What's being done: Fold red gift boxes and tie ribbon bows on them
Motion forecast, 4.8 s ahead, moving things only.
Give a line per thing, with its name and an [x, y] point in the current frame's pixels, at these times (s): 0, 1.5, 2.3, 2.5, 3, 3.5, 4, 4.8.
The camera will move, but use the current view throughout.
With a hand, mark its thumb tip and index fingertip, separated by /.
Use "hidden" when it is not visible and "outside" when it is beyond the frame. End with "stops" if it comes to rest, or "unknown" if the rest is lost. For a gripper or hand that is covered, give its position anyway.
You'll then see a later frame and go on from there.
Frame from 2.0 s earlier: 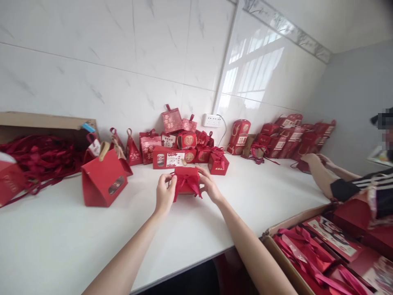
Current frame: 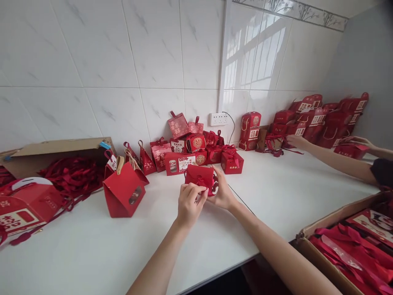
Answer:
red gift box with bow and cord handle: [200, 179] [200, 177] [202, 179] [201, 179] [204, 181] [205, 182] [203, 179] [243, 185]
left hand: [203, 189]/[203, 191] [203, 189]/[203, 191] [205, 190]/[204, 191] [205, 191]/[205, 192] [211, 196]/[212, 198] [214, 198]/[215, 201] [209, 193]/[209, 196] [271, 227]/[292, 223]
right hand: [200, 194]/[209, 165] [200, 193]/[213, 165] [201, 195]/[215, 166] [202, 195]/[216, 166] [205, 200]/[220, 168] [208, 206]/[225, 168] [201, 205]/[220, 167] [249, 238]/[274, 158]

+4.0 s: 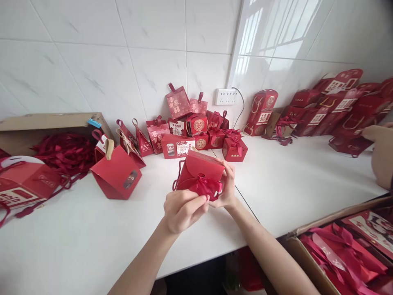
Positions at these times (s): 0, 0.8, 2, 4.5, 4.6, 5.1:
red gift box with bow and cord handle: [201, 175] [252, 217] hidden hidden hidden hidden
right hand: [197, 200]/[222, 163] [249, 279]/[304, 179] unknown

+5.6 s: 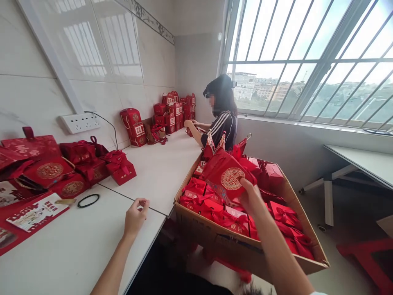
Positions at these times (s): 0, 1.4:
red gift box with bow and cord handle: [228, 175] [197, 178]
left hand: [149, 201]/[147, 204] [153, 209]/[153, 212]
right hand: [239, 176]/[237, 170] [200, 186]/[207, 169]

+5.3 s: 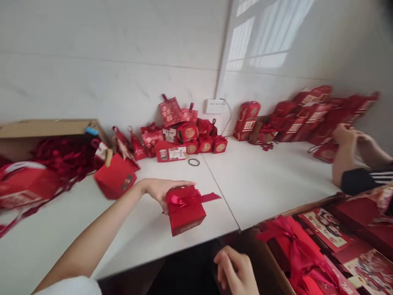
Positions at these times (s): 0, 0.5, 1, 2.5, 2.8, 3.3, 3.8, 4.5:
small red gift box with ribbon bow: [185, 210] [179, 218] [177, 219] [178, 217] [178, 217] [178, 218] [177, 219] [180, 226]
left hand: [167, 216]/[195, 186] [158, 207]/[162, 202] [161, 223]/[165, 222] [177, 211]/[178, 215] [177, 211]/[178, 215] [168, 200]/[165, 200] [166, 208]/[158, 223] [164, 215]/[161, 231]

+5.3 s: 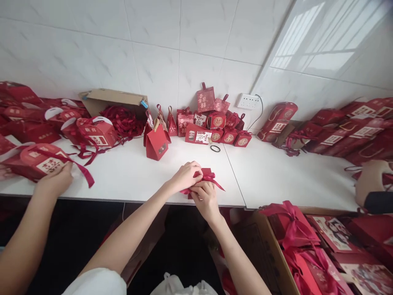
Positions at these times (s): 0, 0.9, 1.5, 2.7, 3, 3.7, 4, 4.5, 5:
small red gift box with ribbon bow: [203, 181] [201, 180] [199, 180] [200, 181] [200, 181] [208, 172] [220, 170] [257, 187] [295, 211]
left hand: [202, 175]/[203, 179] [202, 177]/[202, 179] [202, 176]/[202, 177] [189, 172]/[184, 182] [188, 171]/[183, 182] [202, 176]/[201, 179] [221, 193]/[223, 192] [202, 162]/[201, 164] [215, 200]/[226, 188]
right hand: [193, 188]/[189, 190] [223, 180]/[217, 184] [213, 192]/[217, 206] [213, 174]/[215, 185] [214, 176]/[215, 188] [204, 190]/[222, 162] [215, 189]/[246, 167] [272, 203]/[288, 186] [338, 227]/[297, 206]

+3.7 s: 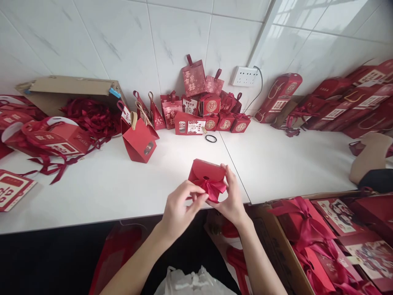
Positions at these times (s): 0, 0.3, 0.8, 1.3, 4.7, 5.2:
small red gift box with ribbon bow: [208, 180] [224, 183] [272, 197] [322, 226] hidden hidden
left hand: [201, 189]/[199, 192] [230, 219]/[233, 221] [199, 167]/[198, 168] [217, 200]/[228, 185] [222, 212]/[229, 190] [160, 154]/[164, 148]
right hand: [204, 199]/[224, 164] [218, 202]/[261, 178] [296, 222]/[311, 191] [389, 252]/[323, 217] unknown

